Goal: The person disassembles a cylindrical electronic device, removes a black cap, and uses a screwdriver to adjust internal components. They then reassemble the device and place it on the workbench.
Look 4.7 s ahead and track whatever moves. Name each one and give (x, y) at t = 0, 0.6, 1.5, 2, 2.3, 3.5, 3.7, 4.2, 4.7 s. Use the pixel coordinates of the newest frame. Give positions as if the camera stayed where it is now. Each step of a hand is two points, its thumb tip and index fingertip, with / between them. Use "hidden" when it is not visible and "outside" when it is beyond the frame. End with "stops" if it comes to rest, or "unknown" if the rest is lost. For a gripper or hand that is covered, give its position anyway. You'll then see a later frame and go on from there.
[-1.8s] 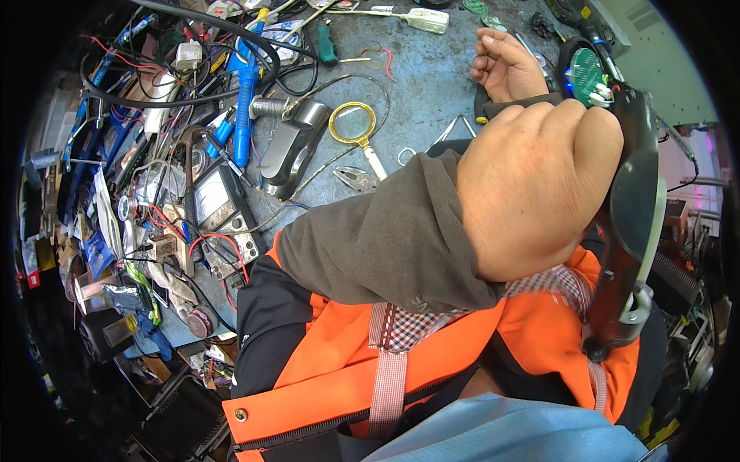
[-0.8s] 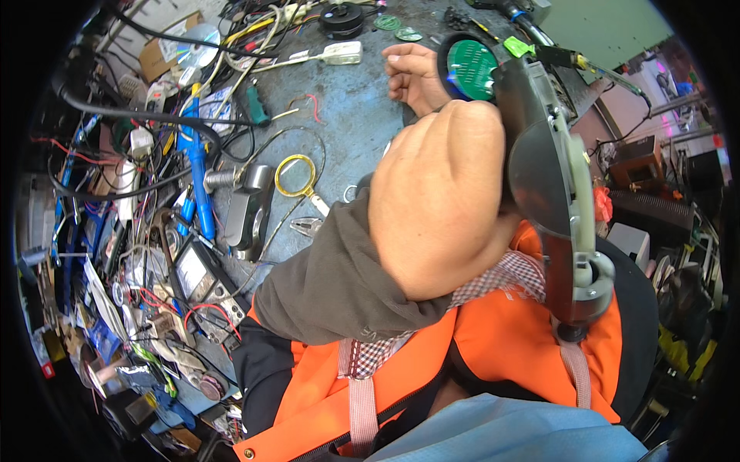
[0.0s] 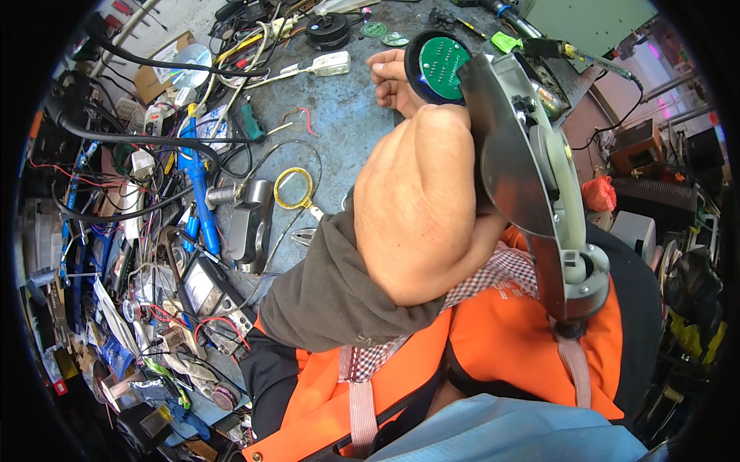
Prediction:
black massage gun body: (526, 167) (526, 168) (526, 166) (517, 164) (525, 163) (525, 164) (525, 164) (524, 162) (455, 99)
round black cap with green circuit board: (441, 67) (438, 67) (439, 69) (426, 73) (437, 68) (440, 71) (439, 71) (438, 72) hidden
left hand: (486, 199)/(473, 138) (492, 195)/(474, 134) (494, 190)/(474, 135) (492, 187)/(469, 133) (496, 186)/(473, 128) (497, 187)/(473, 141) (496, 188)/(472, 143) (494, 188)/(469, 140) (446, 114)/(409, 74)

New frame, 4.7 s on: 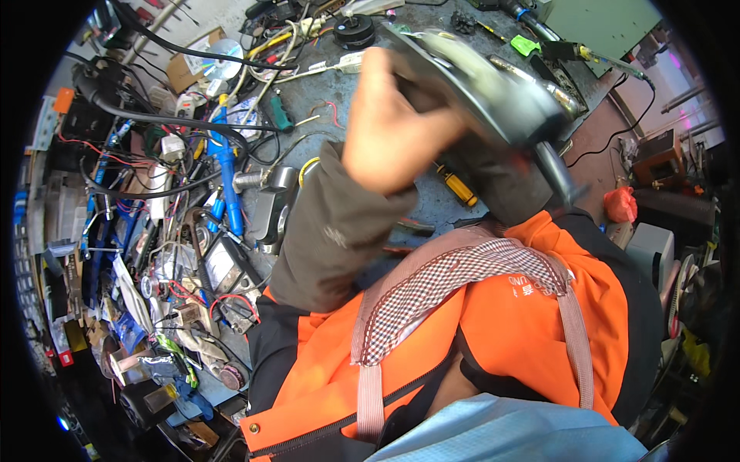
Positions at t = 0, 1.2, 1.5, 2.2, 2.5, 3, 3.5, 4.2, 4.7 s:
black massage gun body: (468, 92) (330, 71) (325, 61) (370, 63) (368, 71) (346, 88) (348, 94) (344, 92) (344, 87)
round black cap with green circuit board: hidden hidden hidden (452, 76) (446, 100) (404, 133) (408, 133) (411, 126) (410, 139)
left hand: (460, 106)/(425, 68) (324, 31)/(347, 42) (329, 30)/(355, 38) (357, 73)/(385, 44) (349, 78)/(376, 51) (283, 90)/(316, 54) (273, 86)/(315, 57) (261, 80)/(314, 63) (244, 88)/(290, 52)
right hand: (401, 67)/(394, 64) (416, 151)/(403, 115) (420, 168)/(406, 131) (369, 149)/(368, 111) (368, 147)/(384, 100) (387, 149)/(381, 101) (405, 168)/(403, 106) (412, 160)/(412, 97) (431, 151)/(417, 115)

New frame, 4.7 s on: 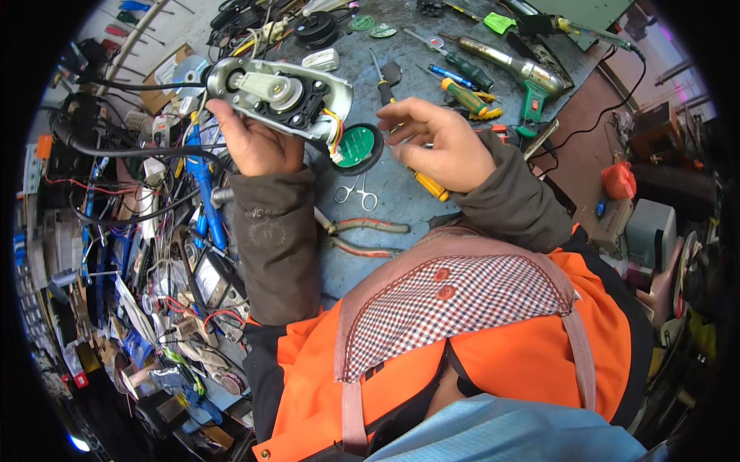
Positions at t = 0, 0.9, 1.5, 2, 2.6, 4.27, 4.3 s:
black massage gun body: (283, 102) (282, 98) (298, 110) stops
left hand: (204, 108)/(248, 63) (195, 122)/(234, 88) (89, 209)/(107, 202) (58, 283)/(77, 263) (111, 230)/(143, 221) (190, 138)/(189, 126) (178, 147)/(177, 133)
right hand: (398, 149)/(382, 112) outside (531, 110)/(536, 93) (465, 161)/(465, 146) (467, 149)/(465, 138) stops

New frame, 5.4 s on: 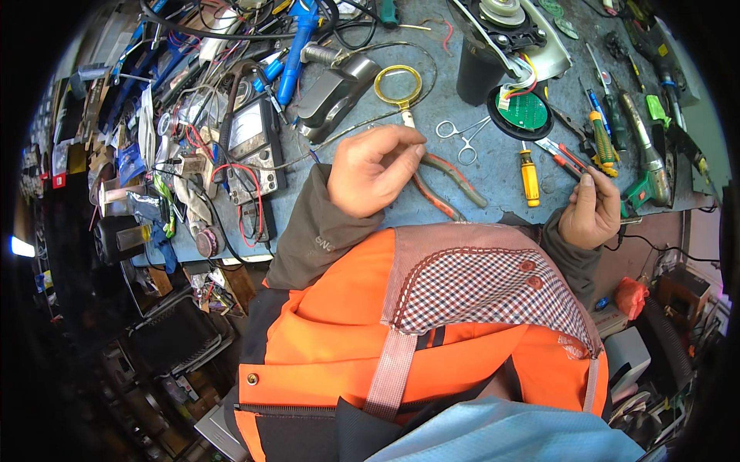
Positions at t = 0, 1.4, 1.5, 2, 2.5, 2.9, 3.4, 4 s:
black massage gun body: (499, 35) (499, 35) (499, 35) (499, 35) (499, 35) (499, 35) (499, 35) (465, 7)
gray plastic housing cover: (335, 97) (268, 51) (293, 57) (271, 95) (300, 118) (636, 147) outside outside
left hand: (416, 153)/(418, 145) (248, 71)/(278, 40) (268, 73)/(301, 47) (274, 96)/(315, 79) (310, 142)/(363, 97) outside outside outside
right hand: (587, 178)/(591, 169) (486, 193)/(481, 166) (429, 179)/(419, 135) (387, 134)/(383, 124) (396, 177)/(355, 144) (624, 261)/(668, 117) (524, 22)/outside (506, 16)/outside

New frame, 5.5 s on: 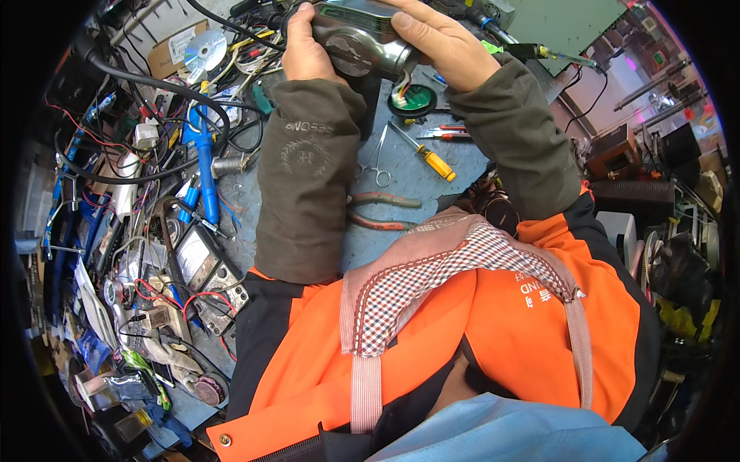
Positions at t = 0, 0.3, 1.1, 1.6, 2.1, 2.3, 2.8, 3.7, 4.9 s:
black massage gun body: (350, 60) (347, 62) (373, 44) (382, 44) (390, 52) (395, 55) (398, 66) (341, 117) (302, 124)
gray plastic housing cover: (358, 32) (356, 37) (400, 51) (415, 61) (404, 75) (407, 67) (427, 101) (353, 154) (311, 150)
round black cap with green circuit board: (412, 100) (401, 106) (409, 119) (393, 120) (420, 128) (400, 105) hidden hidden (287, 93)
left hand: (303, 7)/(327, 4) (292, 10)/(318, 6) outside (409, 16)/(378, 6) (360, 13)/(384, 0) (395, 26)/outside (412, 114)/(459, 74) (347, 117)/(351, 107) (315, 135)/(316, 117)
right hand: (392, 21)/(367, 1) (408, 16)/(375, 17) (469, 58)/(430, 52) (449, 74)/(423, 57) (463, 55)/(421, 56) (479, 49)/(450, 54) (435, 54)/(396, 72) (360, 114)/(345, 113) (411, 79)/(409, 74)

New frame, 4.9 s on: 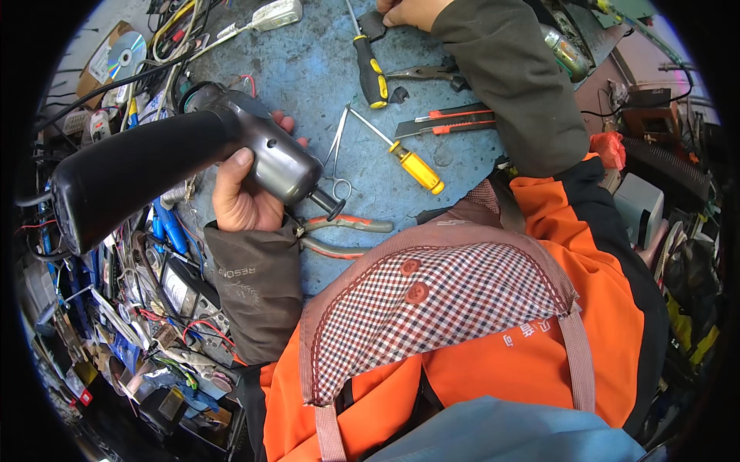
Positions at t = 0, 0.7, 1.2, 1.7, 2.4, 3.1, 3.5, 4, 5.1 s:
black massage gun body: (231, 133) (236, 126) (256, 133) (281, 137) (264, 131) (278, 134) (269, 125) (268, 106) (268, 103)
green and yellow screwdriver: (465, 65) (465, 65) (465, 65) (465, 65) (472, 59) (378, 122) (328, 178) (333, 146) (322, 150)
left hand: (244, 154)/(252, 111) (253, 141)/(261, 106) (272, 148)/(265, 114) (278, 152)/(263, 112) (273, 145)/(264, 106) (279, 146)/(271, 109) (286, 145)/(271, 108) (294, 121)/(281, 93) (294, 118)/(282, 93)
right hand: (391, 18)/(388, 12) outside (306, 127)/(291, 124) (312, 138)/(299, 134) (465, 66)/(483, 45) (361, 140)/(400, 24) (323, 169)/(276, 141) (310, 132)/(361, 24) (316, 127)/(366, 3)

